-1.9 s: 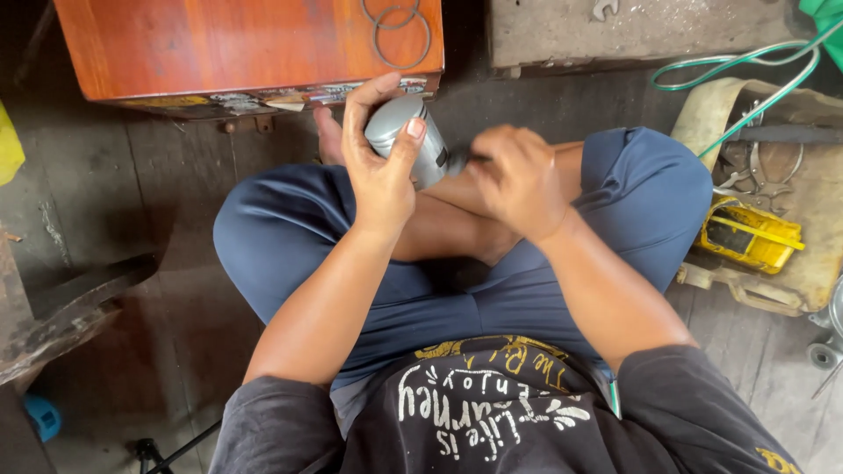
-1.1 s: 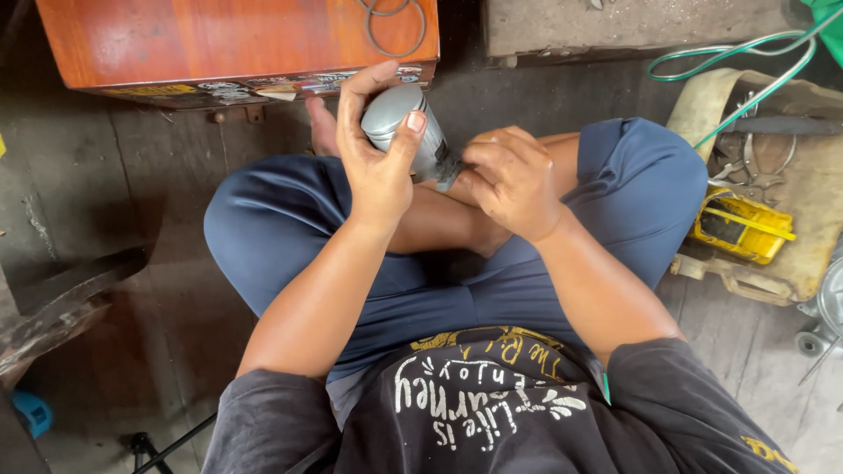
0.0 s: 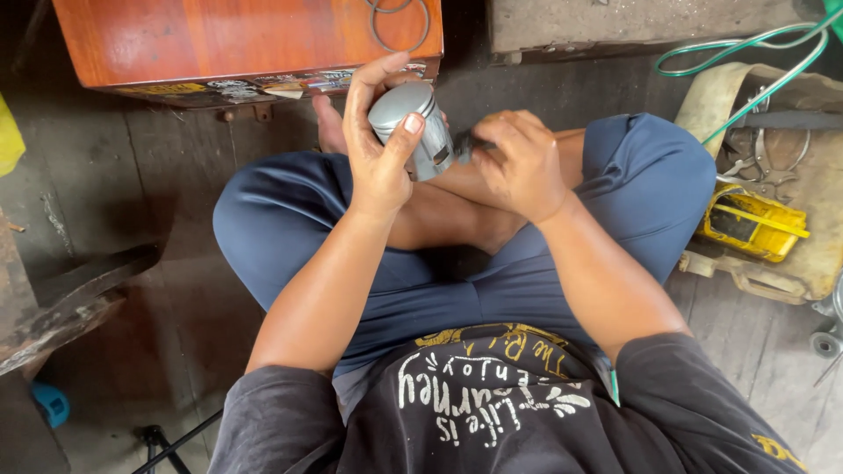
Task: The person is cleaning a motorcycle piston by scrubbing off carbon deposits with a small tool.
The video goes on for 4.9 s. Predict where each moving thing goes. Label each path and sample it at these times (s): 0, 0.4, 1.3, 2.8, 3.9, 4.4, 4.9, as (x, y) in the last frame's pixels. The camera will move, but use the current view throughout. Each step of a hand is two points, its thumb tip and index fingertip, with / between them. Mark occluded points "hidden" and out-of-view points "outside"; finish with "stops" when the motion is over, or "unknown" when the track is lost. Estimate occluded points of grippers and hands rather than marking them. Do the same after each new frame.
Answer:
small dark toothbrush: (468, 144) (451, 165) (461, 145) (454, 146) (462, 133) stops
left hand: (421, 119)/(400, 59) (411, 105)/(388, 56) (419, 105)/(396, 62) (415, 98)/(393, 63) (428, 106)/(399, 65) stops
right hand: (473, 151)/(476, 134) (458, 166)/(464, 152) (469, 151)/(476, 134) (463, 145)/(470, 137) (469, 141)/(473, 126) (473, 145)/(476, 128) (461, 147)/(473, 129)

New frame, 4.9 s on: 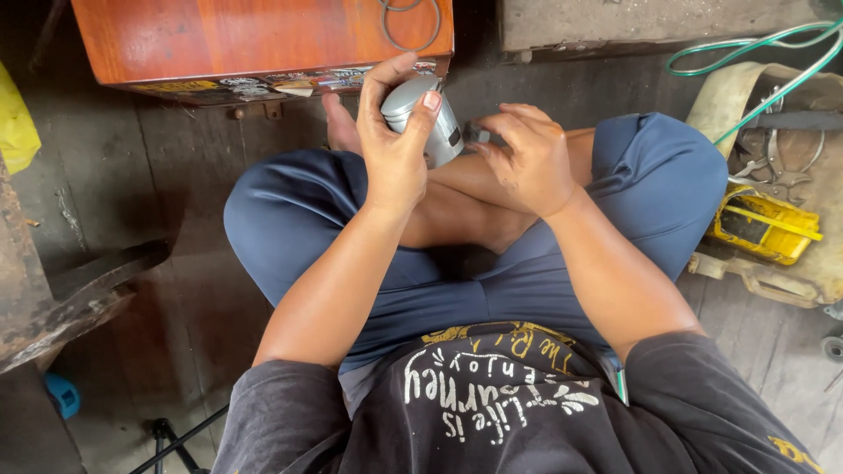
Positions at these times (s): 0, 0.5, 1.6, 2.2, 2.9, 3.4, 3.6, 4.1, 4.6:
silver motorcycle piston: (424, 121) (425, 122) (425, 122) (437, 131) stops
small dark toothbrush: (476, 133) (474, 137) (466, 167) (465, 161) (481, 131) (479, 122) (475, 116) (461, 141) (455, 154)
left hand: (435, 100)/(412, 62) (438, 102)/(413, 61) (439, 104)/(413, 58) (454, 114)/(437, 66) (454, 108)/(439, 66) (425, 102)/(442, 70) (419, 93)/(439, 69) (431, 92)/(435, 65) (438, 93)/(442, 68)
right hand: (469, 145)/(481, 127) (479, 144)/(488, 134) (472, 169)/(477, 160) (466, 176)/(483, 152) (491, 138)/(493, 124) (476, 131)/(484, 116) (481, 127)/(487, 113) (474, 146)/(472, 131) (472, 155)/(466, 144)

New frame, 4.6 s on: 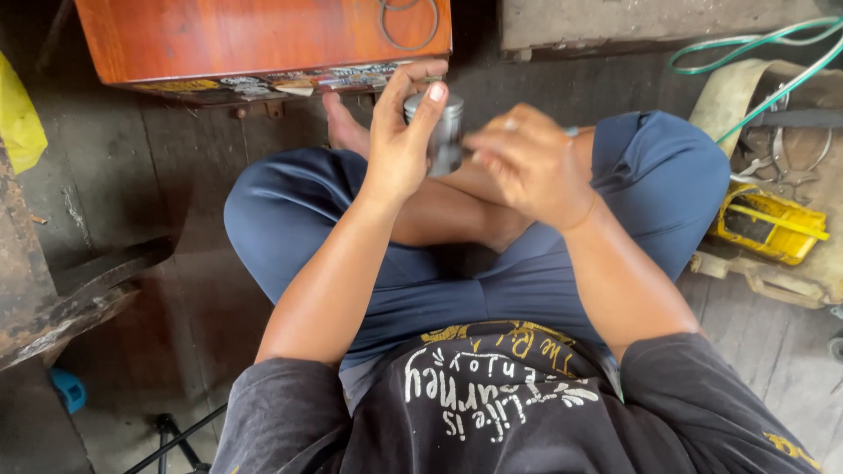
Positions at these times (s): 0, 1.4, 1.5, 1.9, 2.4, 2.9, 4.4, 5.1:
small dark toothbrush: (456, 153) (468, 128) (452, 173) (475, 133) (467, 158) (468, 168) (475, 141) (468, 151)
left hand: (438, 92)/(442, 67) (440, 93)/(457, 77) (437, 94)/(455, 76) (445, 103)/(455, 76) (446, 108)/(447, 59) (439, 103)/(427, 65) (446, 97)/(462, 71) (444, 95)/(450, 63)
right hand: (473, 154)/(467, 142) (473, 147)/(473, 131) (468, 174)/(463, 164) (485, 135)/(487, 125) (475, 159)/(470, 148) (482, 173)/(479, 158) (488, 147)/(487, 143) (480, 158)/(477, 146)

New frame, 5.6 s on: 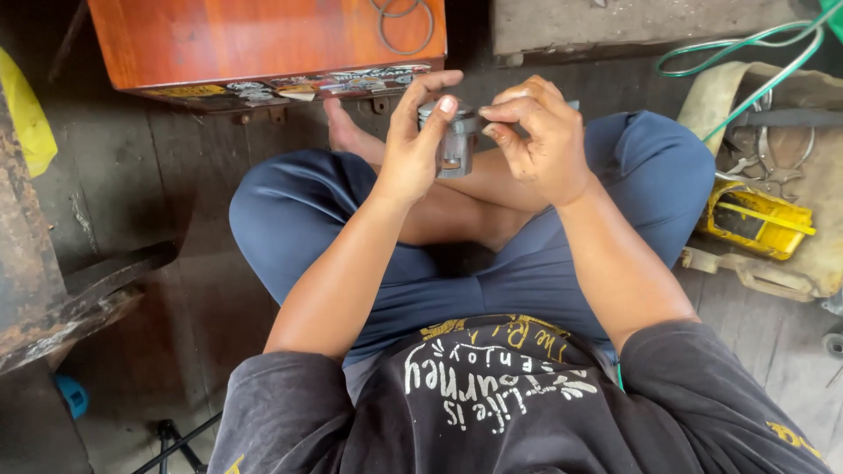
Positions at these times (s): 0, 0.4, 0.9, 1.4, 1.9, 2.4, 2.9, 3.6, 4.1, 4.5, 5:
small dark toothbrush: (476, 121) (467, 169) (470, 143) (479, 127) (466, 145) (464, 161) (471, 148) (471, 129) (463, 164) (477, 122) (474, 137)
left hand: (451, 104)/(457, 78) (435, 99)/(451, 69) (452, 104)/(458, 73) (441, 100)/(455, 69) (445, 100)/(439, 52) (440, 95)/(446, 65) (439, 93)/(448, 64) (444, 98)/(448, 65) (440, 98)/(448, 67) (445, 101)/(452, 70) (433, 92)/(443, 63)
right hand: (485, 127)/(487, 116) (475, 171)/(477, 159) (490, 149)/(478, 133) (487, 127)/(491, 118) (476, 144)/(479, 136) (472, 164)/(475, 154) (483, 152)/(477, 140) (489, 140)/(481, 126) (474, 167)/(475, 158) (483, 124)/(486, 113) (481, 139)/(482, 127)

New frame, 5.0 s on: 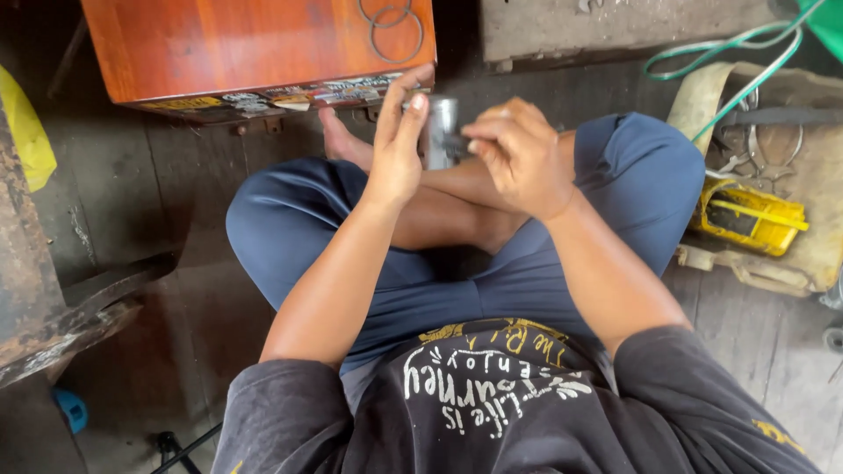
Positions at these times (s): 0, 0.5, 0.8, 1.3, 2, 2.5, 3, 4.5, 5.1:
silver motorcycle piston: (440, 133) (447, 147) (475, 101) (531, 86) (503, 92) (479, 114) (437, 131) (444, 143) (445, 146)
small dark toothbrush: (461, 142) (481, 133) (519, 89) (574, 102) (546, 106) (550, 97) (461, 145) (473, 126) (463, 160)
left hand: (419, 99)/(429, 70) (430, 108)/(443, 69) (426, 105)/(371, 41) (415, 253)/(425, 252) (497, 219)/(476, 186) (435, 109)/(410, 59) (429, 102)/(443, 88) (438, 114)/(458, 108) (434, 112)/(451, 106)
right hand: (468, 144)/(468, 132) (450, 190)/(461, 107) (483, 132)/(494, 71) (549, 102)/(557, 67) (522, 104)/(523, 69) (483, 167)/(512, 72) (453, 157)/(458, 128) (479, 133)/(483, 119) (465, 165)/(464, 155)

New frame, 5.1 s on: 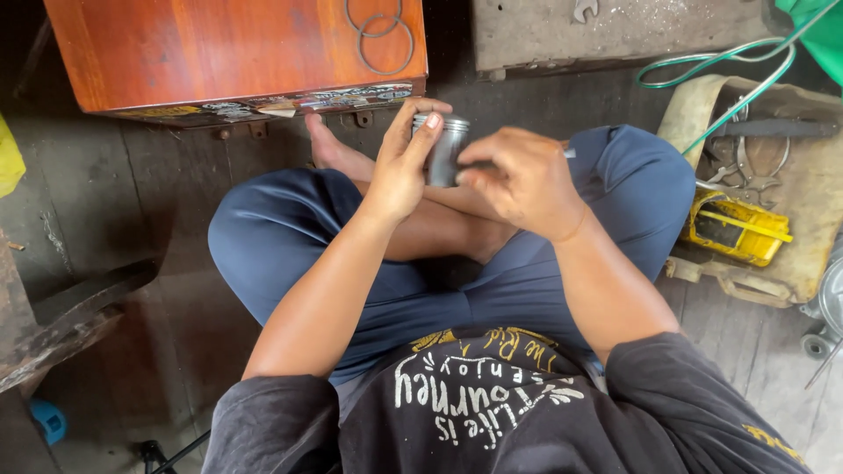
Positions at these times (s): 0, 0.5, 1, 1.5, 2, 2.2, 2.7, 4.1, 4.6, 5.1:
small dark toothbrush: (464, 166) (479, 147) (473, 150) (465, 153) (481, 128) (472, 146) (466, 145) (460, 140) stops
left hand: (433, 116)/(449, 109) (428, 131)/(444, 106) (434, 132)/(458, 117) (438, 128)/(460, 120) (418, 123)/(450, 105) (415, 125)/(446, 108) (403, 126)/(423, 96) (425, 127)/(398, 66) (420, 129)/(413, 72) (424, 126)/(424, 77)
right hand: (466, 172)/(464, 161) (487, 150)/(481, 129) (485, 148)/(481, 143) (472, 153)/(469, 145) (484, 133)/(492, 123) (479, 147)/(482, 142) (473, 142)/(474, 136) (473, 149)/(469, 143) (473, 146)/(473, 134) (475, 144)/(473, 135)

